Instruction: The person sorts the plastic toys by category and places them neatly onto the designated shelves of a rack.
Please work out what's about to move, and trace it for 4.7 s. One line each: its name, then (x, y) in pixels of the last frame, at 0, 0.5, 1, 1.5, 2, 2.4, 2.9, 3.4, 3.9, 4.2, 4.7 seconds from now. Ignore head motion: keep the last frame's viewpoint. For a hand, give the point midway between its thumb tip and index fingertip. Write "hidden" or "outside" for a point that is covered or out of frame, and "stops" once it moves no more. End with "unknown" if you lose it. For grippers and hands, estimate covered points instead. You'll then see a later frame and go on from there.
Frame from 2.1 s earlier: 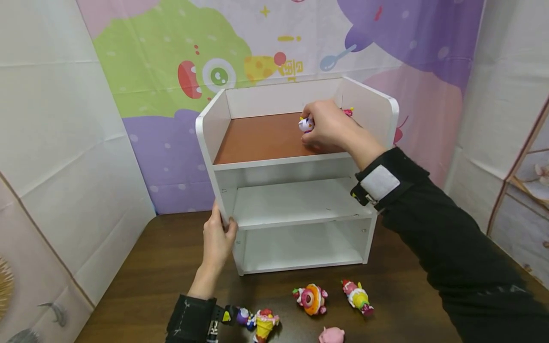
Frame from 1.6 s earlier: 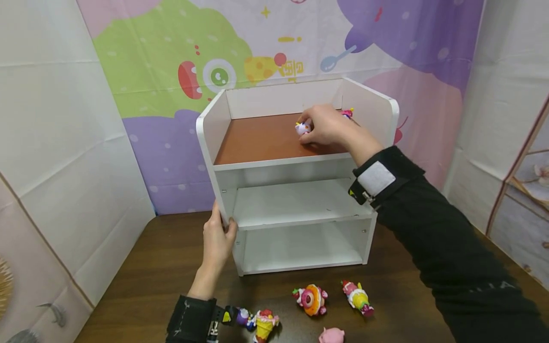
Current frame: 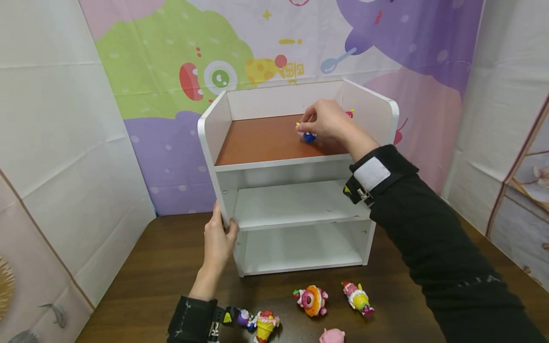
blue cat figurine with white horned hat: (307, 134) (307, 127) (308, 133) (308, 132) (309, 133) (308, 132) (301, 125) stops
right hand: (295, 130) (299, 126) (300, 132) (300, 129) (298, 132) (300, 130) (292, 122) (290, 123) (291, 125) (293, 121) (314, 108)

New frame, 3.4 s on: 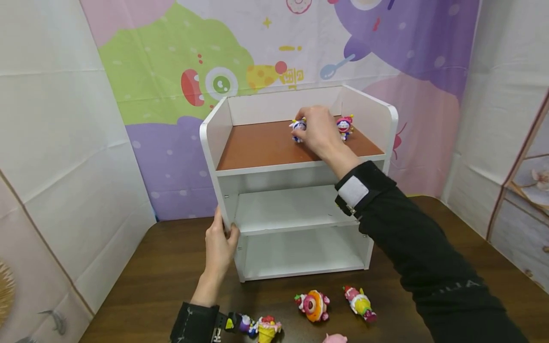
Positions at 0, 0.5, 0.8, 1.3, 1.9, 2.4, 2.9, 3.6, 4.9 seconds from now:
left hand: (230, 212) (230, 212) (230, 212) (230, 212) (230, 212) (230, 212) (231, 212) (231, 213) (235, 233)
right hand: (291, 128) (291, 129) (294, 125) (314, 113) (370, 147) (382, 181) (367, 192) (361, 194) (361, 199)

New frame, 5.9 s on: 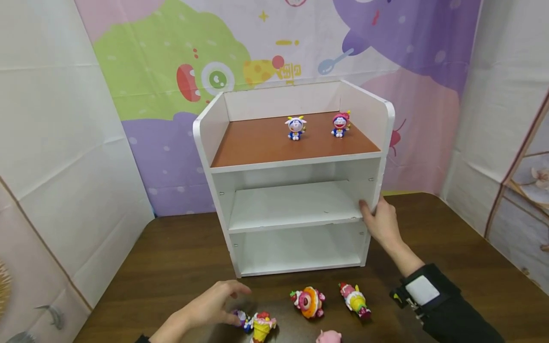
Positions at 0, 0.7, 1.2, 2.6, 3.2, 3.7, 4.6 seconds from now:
blue cat figurine with purple hat: (243, 320) (241, 320) (240, 320) (246, 244) (244, 179) (246, 147) (252, 142)
left hand: (246, 300) (247, 314) (245, 315) (252, 244) (250, 183) (249, 150) (256, 145)

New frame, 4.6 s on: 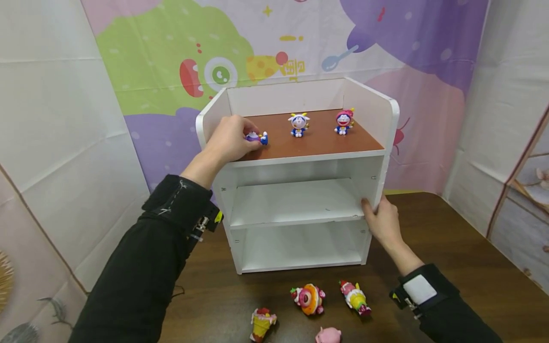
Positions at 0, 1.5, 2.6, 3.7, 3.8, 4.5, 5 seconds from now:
blue cat figurine with purple hat: (255, 138) (258, 140) (258, 136) (257, 133) (256, 133) (250, 130) (246, 129)
left hand: (258, 142) (255, 140) (257, 133) (259, 134) (260, 133) (252, 126) (247, 126)

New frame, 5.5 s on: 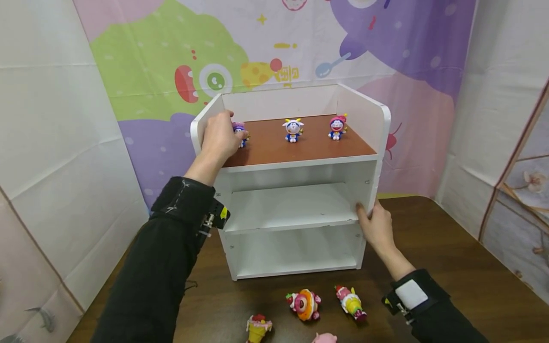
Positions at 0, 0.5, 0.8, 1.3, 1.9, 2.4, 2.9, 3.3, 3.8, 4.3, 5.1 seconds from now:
pink bear ice cream cone toy: (257, 329) (257, 329) (257, 329) (257, 329) (257, 329) (263, 329) (263, 329) (261, 331) (259, 310) (260, 254) (257, 205)
left hand: (239, 124) (242, 120) (256, 151) (279, 232) (277, 296) (272, 320) (266, 327) (265, 329) (265, 305) (268, 249) (261, 200)

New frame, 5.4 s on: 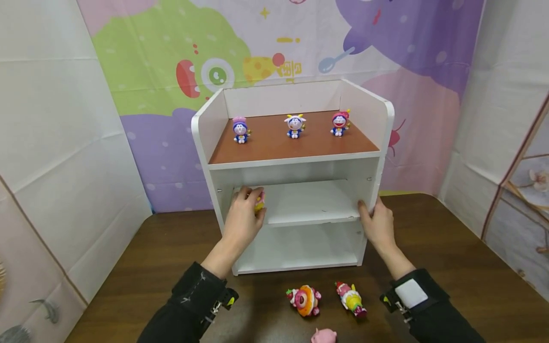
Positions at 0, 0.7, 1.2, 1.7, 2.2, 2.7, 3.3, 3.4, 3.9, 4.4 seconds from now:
pink bear ice cream cone toy: (259, 202) (259, 206) (254, 205) (251, 201) (250, 195) stops
left hand: (262, 198) (260, 201) (256, 202) (254, 197) (251, 191) (249, 189) (273, 217) (279, 225) (304, 272) (306, 294)

